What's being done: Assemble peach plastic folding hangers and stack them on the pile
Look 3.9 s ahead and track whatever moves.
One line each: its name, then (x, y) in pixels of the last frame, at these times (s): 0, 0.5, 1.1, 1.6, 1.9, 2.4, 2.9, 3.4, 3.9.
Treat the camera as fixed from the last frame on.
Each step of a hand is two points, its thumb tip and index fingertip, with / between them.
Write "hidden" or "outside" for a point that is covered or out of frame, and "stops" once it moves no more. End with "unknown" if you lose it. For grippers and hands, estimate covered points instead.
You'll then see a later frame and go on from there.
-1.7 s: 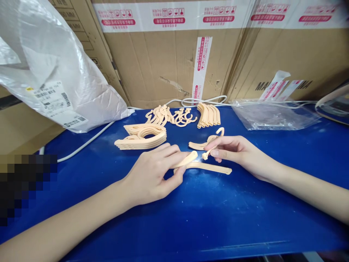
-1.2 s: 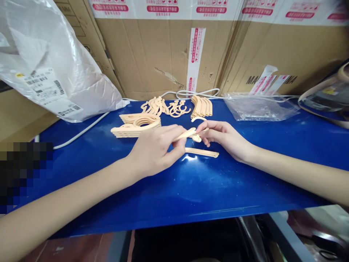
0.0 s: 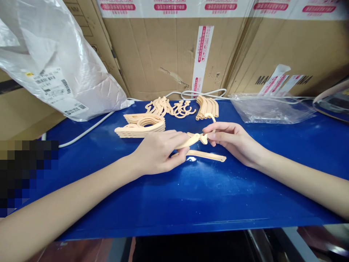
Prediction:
peach plastic hanger hook: (212, 124) (212, 123) (210, 125) (214, 126) (218, 123) (220, 123) (221, 123) (220, 122) (206, 120)
peach curved hanger arm: (184, 144) (188, 145) (189, 147) (191, 149) (192, 148) (192, 149) (193, 149) (188, 148) (176, 150)
left hand: (186, 148)/(189, 146) (188, 150)/(192, 145) (189, 151)/(196, 142) (189, 151)/(195, 142) (187, 150)/(195, 142) (191, 152)/(196, 143) (192, 152)/(195, 144) (190, 152)/(194, 143) (195, 146)/(192, 148)
right hand: (208, 137)/(204, 131) (209, 136)/(204, 130) (206, 139)/(201, 137) (207, 140)/(203, 139) (208, 138)/(205, 139) (208, 138)/(203, 140) (207, 139)/(205, 142) (207, 141)/(202, 142) (209, 151)/(201, 144)

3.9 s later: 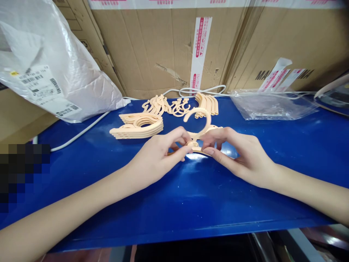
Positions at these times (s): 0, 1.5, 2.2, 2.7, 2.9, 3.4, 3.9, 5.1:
peach plastic hanger hook: (206, 119) (191, 127) (192, 130) (191, 128) (193, 126) (191, 126) (192, 129) (194, 125)
peach curved hanger arm: (174, 151) (165, 166) (165, 168) (165, 170) (166, 170) (163, 169) (163, 171) (166, 170)
peach curved hanger arm: (207, 152) (204, 151) (204, 154) (203, 159) (204, 158) (204, 153) (203, 155) (202, 156)
left hand: (195, 147)/(192, 149) (191, 141)/(203, 144) (193, 144)/(202, 145) (195, 146)/(202, 148) (194, 147)/(202, 146) (191, 144)/(202, 142) (196, 146)/(205, 147) (195, 146)/(205, 143)
right hand: (210, 152)/(201, 145) (201, 157)/(197, 152) (202, 160)/(199, 153) (202, 165)/(203, 161) (201, 164)/(201, 160) (201, 159)/(199, 152) (202, 160)/(199, 152) (204, 161)/(199, 157)

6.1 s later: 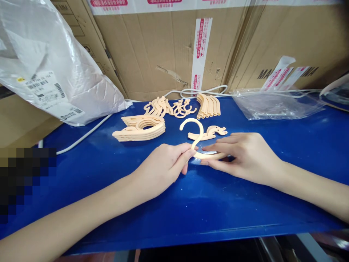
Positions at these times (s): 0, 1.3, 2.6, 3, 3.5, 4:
peach plastic hanger hook: (200, 130) (199, 160) (204, 139) (209, 135) (210, 135) (218, 128)
peach curved hanger arm: (188, 156) (181, 167) (204, 152) (207, 154) (210, 162) (221, 152)
peach curved hanger arm: (214, 156) (207, 145) (205, 131) (209, 126) (208, 129) (218, 121)
peach notched hanger end piece: (209, 135) (209, 135) (209, 135) (209, 135) (209, 135) (186, 140)
peach notched hanger end piece: (210, 131) (210, 131) (210, 131) (210, 131) (210, 131) (185, 150)
left hand: (196, 150)/(189, 168) (204, 175)/(194, 166) (197, 152)/(187, 156) (192, 148)/(197, 151) (205, 169)/(203, 139) (194, 154)/(180, 152)
right hand: (205, 159)/(205, 153) (209, 165)/(200, 139) (226, 141)/(215, 142) (222, 142)/(216, 139) (227, 141)/(218, 141) (238, 134)/(227, 134)

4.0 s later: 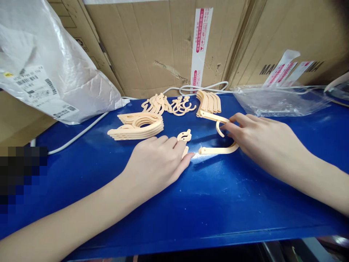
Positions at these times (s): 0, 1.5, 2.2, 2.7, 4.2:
peach plastic hanger hook: (219, 126) (213, 132) (215, 130) (219, 124) (216, 133)
peach curved hanger arm: (221, 151) (227, 158) (217, 154) (211, 152) (210, 157)
peach curved hanger arm: (218, 119) (214, 127) (218, 126) (228, 118) (221, 128)
peach notched hanger end piece: (184, 138) (187, 149) (184, 131) (181, 132) (189, 156)
left hand: (193, 153)/(179, 152) (188, 151)/(190, 150) (180, 136)/(189, 136) (185, 136)/(185, 138) (197, 161)/(181, 160)
right hand: (240, 132)/(228, 133) (236, 131)/(230, 134) (219, 156)/(221, 157) (212, 158)/(212, 156) (208, 164)/(198, 155)

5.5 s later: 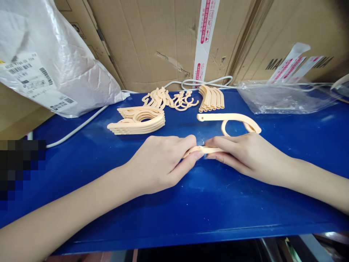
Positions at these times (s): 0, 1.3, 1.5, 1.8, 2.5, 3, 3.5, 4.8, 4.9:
peach plastic hanger hook: (225, 126) (219, 133) (215, 137) (219, 132) (218, 133) (217, 138) (218, 136) (215, 122) (214, 124)
peach curved hanger arm: (215, 150) (213, 157) (213, 158) (213, 158) (213, 157) (213, 157) (215, 158) (214, 146) (220, 146)
peach curved hanger arm: (230, 116) (224, 125) (221, 131) (225, 123) (224, 125) (222, 131) (225, 129) (223, 115) (220, 116)
peach notched hanger end piece: (190, 151) (196, 156) (198, 153) (194, 156) (197, 155) (197, 155) (198, 155) (186, 157) (185, 157)
left hand: (199, 153)/(187, 159) (198, 159)/(181, 160) (199, 160)/(180, 160) (200, 161)/(187, 161) (194, 157)/(181, 162) (196, 159)/(181, 160) (198, 161)/(182, 161) (199, 147)/(193, 161) (199, 147)/(192, 161)
right hand: (210, 156)/(206, 152) (211, 164)/(206, 162) (209, 167)/(207, 169) (211, 165)/(205, 160) (210, 166)/(207, 165) (208, 166)/(209, 170) (210, 165)/(204, 167) (224, 146)/(210, 140) (232, 132)/(221, 135)

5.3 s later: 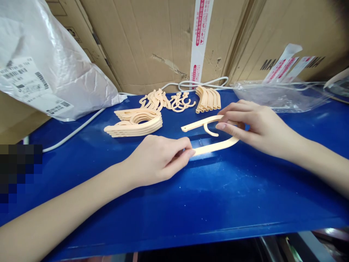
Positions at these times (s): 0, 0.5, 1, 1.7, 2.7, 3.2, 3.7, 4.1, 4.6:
peach plastic hanger hook: (207, 125) (205, 122) (208, 120) (208, 118) (199, 140) (201, 141) (197, 142) stops
peach curved hanger arm: (219, 146) (214, 155) (213, 151) (205, 166) (204, 155) (203, 155) (199, 158) (195, 164) (194, 163)
peach curved hanger arm: (210, 119) (207, 115) (212, 115) (213, 114) (205, 132) (204, 133) (205, 136) (203, 141) (208, 146)
peach notched hanger end piece: (182, 156) (182, 152) (182, 149) (192, 164) (190, 140) (192, 142) (190, 138) (189, 140) (188, 141)
peach notched hanger end piece: hidden hidden hidden hidden hidden (170, 149) (171, 156) (201, 155) (216, 115)
left hand: (191, 153)/(186, 159) (186, 154)/(192, 159) (183, 145)/(194, 137) (192, 155)/(195, 155) (187, 147)/(185, 135) (177, 148)/(180, 136) (177, 132)/(181, 122) (194, 141)/(200, 130) (194, 146)/(196, 131)
right hand: (220, 128)/(215, 130) (219, 128)/(213, 130) (219, 125)/(218, 129) (215, 131)/(217, 134) (217, 146)/(211, 147) (221, 147)/(214, 148) (211, 155)/(210, 152) (207, 166)/(210, 168) (216, 118)/(219, 137)

